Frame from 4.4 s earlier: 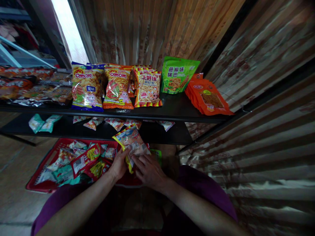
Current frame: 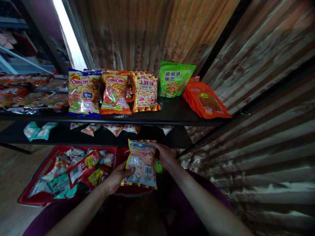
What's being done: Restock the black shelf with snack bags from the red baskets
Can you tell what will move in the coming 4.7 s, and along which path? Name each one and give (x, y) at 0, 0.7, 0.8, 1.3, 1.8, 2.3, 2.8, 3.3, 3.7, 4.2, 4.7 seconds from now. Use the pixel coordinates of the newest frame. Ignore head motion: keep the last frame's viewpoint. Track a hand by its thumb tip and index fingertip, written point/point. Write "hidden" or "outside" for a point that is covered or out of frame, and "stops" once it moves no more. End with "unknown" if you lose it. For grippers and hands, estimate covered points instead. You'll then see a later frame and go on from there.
yellow and red striped prawn cracker bag: (141, 164) (136, 156) (136, 156) (137, 158) (135, 159) (129, 157) (136, 154) (138, 154) (137, 153) (130, 149) (133, 148)
left hand: (135, 169)/(137, 159) (133, 162)/(133, 155) (133, 163)/(134, 156) (127, 153)/(129, 152) (129, 152)/(131, 151) (125, 151)/(126, 152) (127, 155)/(130, 155) (119, 150)/(121, 151) (129, 158)/(129, 154) (127, 154)/(126, 149) (129, 164)/(128, 147)
right hand: (152, 142)/(152, 144) (145, 151)/(141, 149) (145, 153)/(141, 148) (144, 153)/(141, 150) (143, 154)/(140, 150) (143, 160)/(139, 151) (136, 172)/(139, 150) (148, 162)/(145, 160) (147, 161)/(140, 159) (141, 160)/(140, 155) (142, 159)/(143, 156)

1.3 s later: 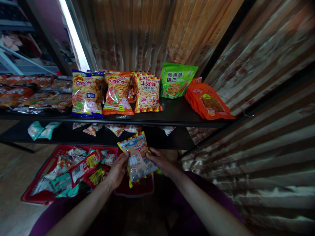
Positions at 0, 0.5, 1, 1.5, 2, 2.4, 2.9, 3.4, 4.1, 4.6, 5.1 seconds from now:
yellow and red striped prawn cracker bag: (138, 158) (137, 159) (130, 157) (138, 154) (139, 154) (139, 153) (131, 149) (135, 148) (135, 148) (132, 158) (133, 163)
left hand: (129, 153)/(131, 152) (130, 153)/(133, 152) (127, 151)/(128, 152) (129, 155)/(132, 155) (121, 151)/(122, 151) (131, 158)/(131, 154) (129, 155)/(128, 149) (131, 164)/(130, 148) (128, 170)/(129, 149) (118, 149)/(120, 150) unknown
right hand: (146, 153)/(142, 150) (145, 154)/(141, 150) (144, 160)/(141, 151) (137, 172)/(140, 150) (149, 162)/(146, 161) (149, 161)/(142, 159) (143, 160)/(141, 156) (143, 160)/(144, 157) (144, 165)/(144, 161) (143, 171)/(141, 167) (145, 166)/(140, 156)

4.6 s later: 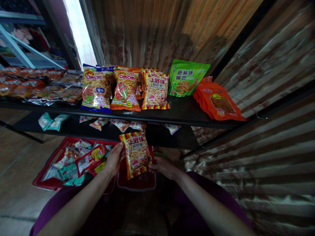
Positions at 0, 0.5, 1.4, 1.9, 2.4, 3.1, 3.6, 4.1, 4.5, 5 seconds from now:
yellow and red striped prawn cracker bag: (137, 154) (139, 159) (142, 168) (138, 160) (146, 169) (168, 106) (165, 90) (163, 94) stops
right hand: (148, 166)/(146, 163) (151, 162)/(145, 152) (159, 142)/(158, 143) (154, 150)/(149, 153) (155, 178)/(148, 166) (179, 112)/(178, 102) (171, 100)/(176, 88) (170, 97)/(176, 89) (170, 92)/(169, 86) (168, 92)/(168, 85)

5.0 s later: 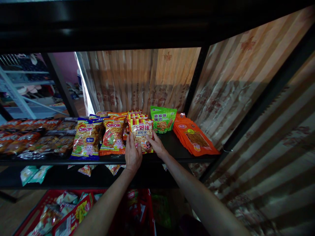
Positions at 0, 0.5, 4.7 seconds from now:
right hand: (146, 135)/(147, 128) (145, 138)/(149, 128) (147, 123)/(141, 125)

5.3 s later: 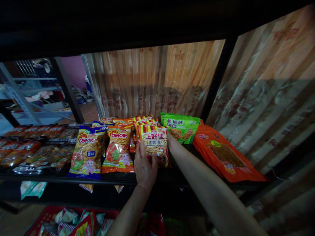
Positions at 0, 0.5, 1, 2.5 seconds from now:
right hand: (158, 125)/(151, 129) (171, 132)/(163, 134) unknown

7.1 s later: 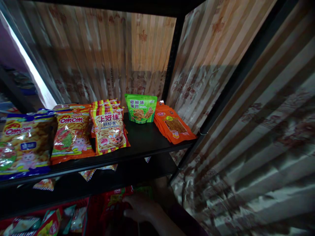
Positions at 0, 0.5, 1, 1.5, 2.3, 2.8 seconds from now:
right hand: (126, 216)/(121, 209) (124, 216)/(119, 207) (141, 201)/(138, 203) (178, 125)/(171, 123) (175, 121)/(176, 113) (171, 118)/(174, 112)

